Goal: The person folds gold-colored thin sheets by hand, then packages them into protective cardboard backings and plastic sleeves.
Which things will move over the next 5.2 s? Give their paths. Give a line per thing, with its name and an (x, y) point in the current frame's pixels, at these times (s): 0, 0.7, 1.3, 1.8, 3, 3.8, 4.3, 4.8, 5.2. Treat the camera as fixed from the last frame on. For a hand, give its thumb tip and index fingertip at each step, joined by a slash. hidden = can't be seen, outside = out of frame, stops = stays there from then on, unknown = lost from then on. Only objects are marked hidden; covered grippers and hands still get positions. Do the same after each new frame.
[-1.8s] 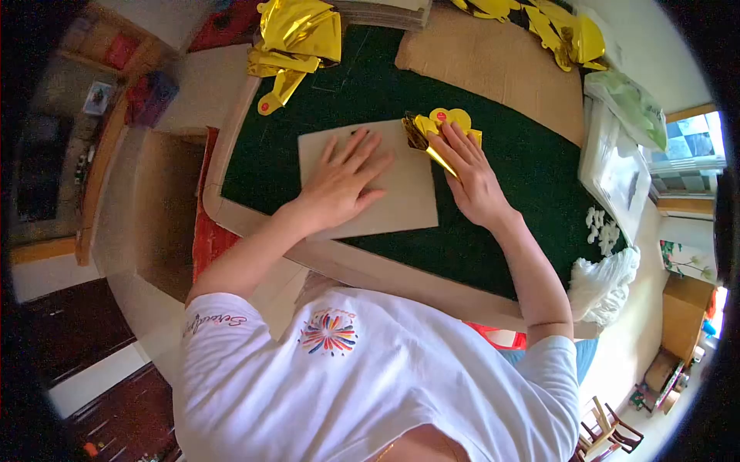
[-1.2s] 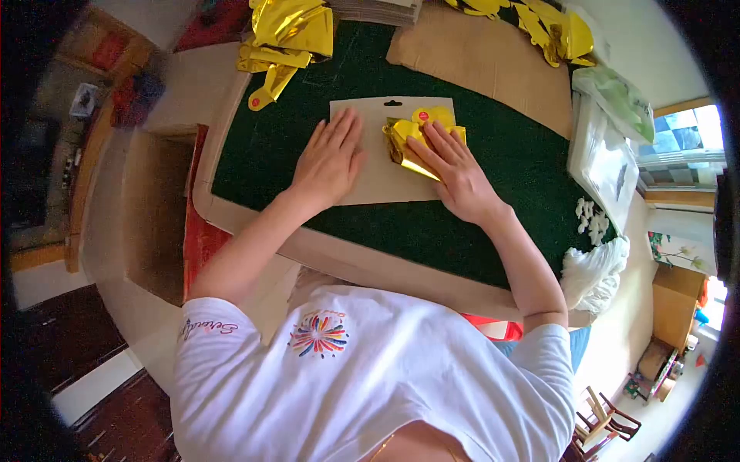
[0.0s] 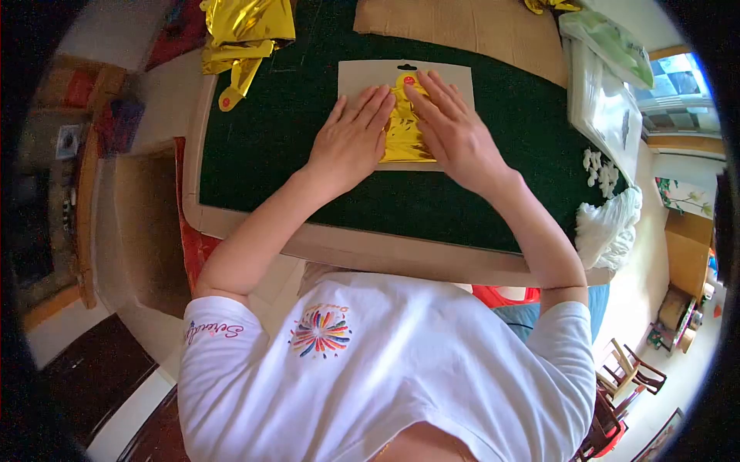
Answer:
left hand: (380, 133)/(389, 97) (348, 148)/(353, 134) (325, 146)/(353, 129) (329, 141)/(362, 138) (366, 162)/(372, 147) (373, 150)/(374, 150) (368, 152)/(374, 145) (368, 168)/(378, 158) (369, 175)/(386, 154)
right hand: (419, 126)/(407, 84) (399, 139)/(396, 95) (394, 145)/(389, 101) (394, 147)/(381, 111) (403, 139)/(391, 101) (395, 150)/(391, 103) (396, 146)/(393, 102) stops

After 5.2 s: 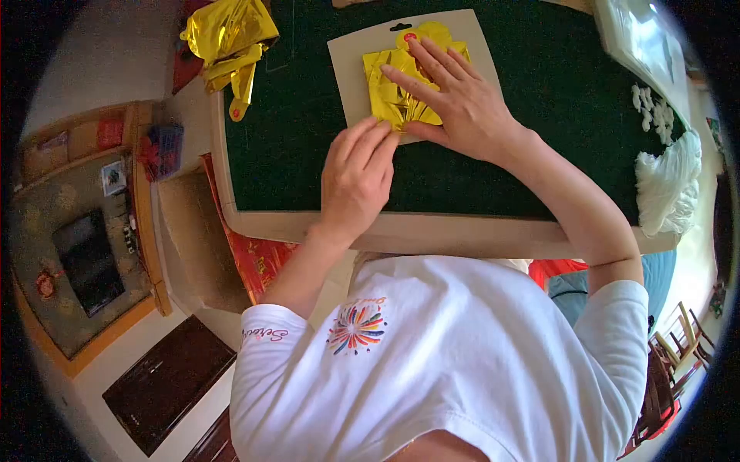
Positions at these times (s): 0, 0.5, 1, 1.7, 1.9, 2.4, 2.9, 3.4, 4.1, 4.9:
folded gold foil sheet: (415, 83) (412, 85) (409, 84) (401, 82) (398, 84) (393, 86) (402, 88) (397, 93) (408, 91) (420, 88)
left hand: (383, 157)/(394, 130) (358, 132)/(350, 110) (371, 141)/(356, 115) (369, 134)/(360, 116) (363, 134)/(351, 123) (383, 164)/(383, 142) (377, 138)/(371, 132) (360, 130)/(348, 103) (391, 123)/(386, 106) (399, 74)/(388, 38)
right hand: (406, 122)/(385, 67) (408, 122)/(384, 66) (409, 124)/(383, 67) (409, 116)/(384, 69) (407, 111)/(376, 67) (408, 116)/(377, 59) (415, 123)/(378, 60) (415, 125)/(380, 59) (437, 92)/(416, 55) (443, 61)/(418, 31)

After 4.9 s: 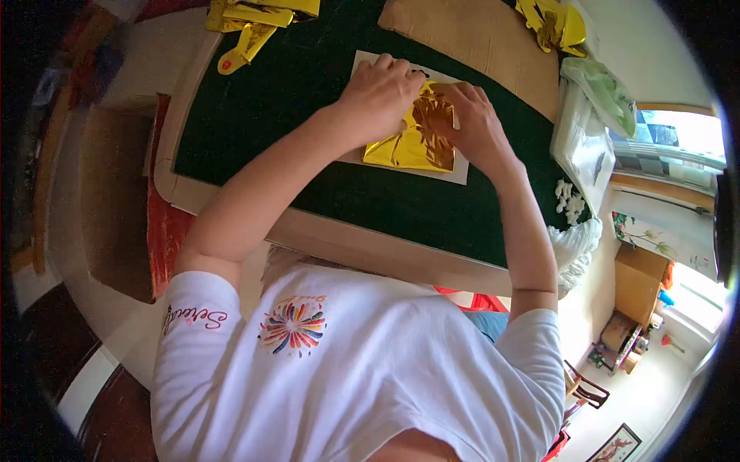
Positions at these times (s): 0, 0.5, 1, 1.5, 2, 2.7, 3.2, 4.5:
left hand: (404, 111)/(413, 79) (407, 120)/(417, 83) (410, 111)/(416, 96) (408, 118)/(420, 93) (409, 125)/(416, 100) (407, 127)/(414, 101) (424, 163)/(434, 119) (429, 154)/(432, 111)
right hand: (441, 118)/(438, 87) (440, 99)/(443, 75) (424, 89)/(426, 78) (430, 97)/(430, 96) (432, 120)/(436, 118) (430, 116)/(430, 109) (426, 109)/(429, 106) (450, 125)/(448, 94)

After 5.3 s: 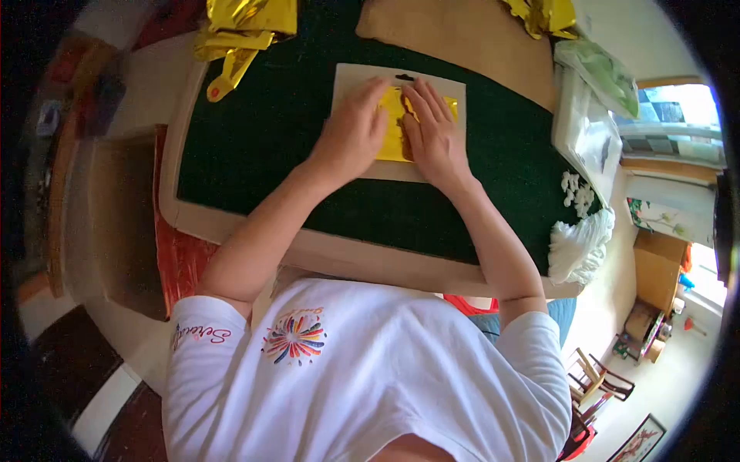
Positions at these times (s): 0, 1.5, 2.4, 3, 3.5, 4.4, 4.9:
left hand: (392, 115)/(391, 82) (343, 136)/(353, 112) (364, 145)/(374, 124) (344, 173)/(360, 152) (350, 172)/(359, 148) (361, 171)/(379, 131) (359, 159)/(379, 120)
right hand: (408, 115)/(410, 83) (389, 128)/(392, 90) unknown

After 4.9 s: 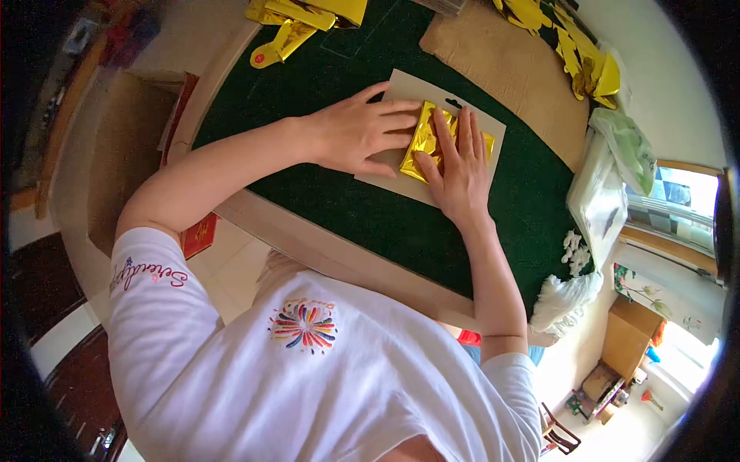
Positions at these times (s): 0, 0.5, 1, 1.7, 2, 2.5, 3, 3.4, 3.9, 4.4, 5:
left hand: (390, 170)/(420, 138) (404, 152)/(421, 125) unknown

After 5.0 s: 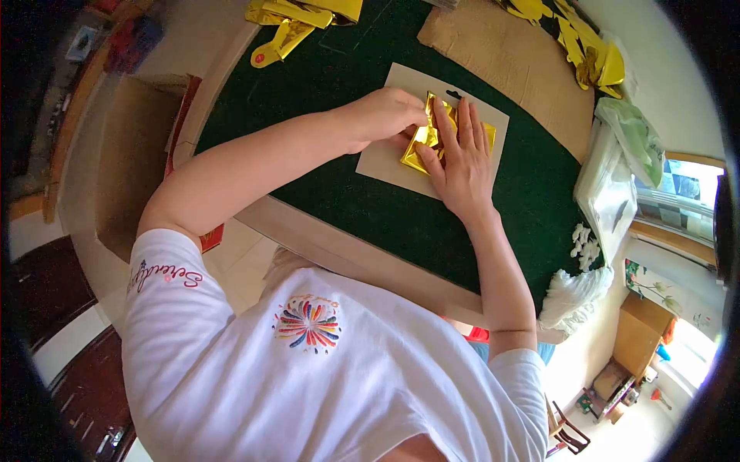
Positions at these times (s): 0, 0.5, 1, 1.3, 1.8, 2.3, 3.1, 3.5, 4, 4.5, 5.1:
left hand: (427, 119)/(435, 129) (421, 106)/(426, 101) (438, 107)/(441, 110) (436, 102)/(438, 106) (440, 103)/(445, 110) (436, 104)/(445, 112) (460, 93)/(454, 74) (440, 93)/(444, 81) (372, 162)/(391, 154) (383, 189)/(391, 157) (382, 159)/(398, 151)

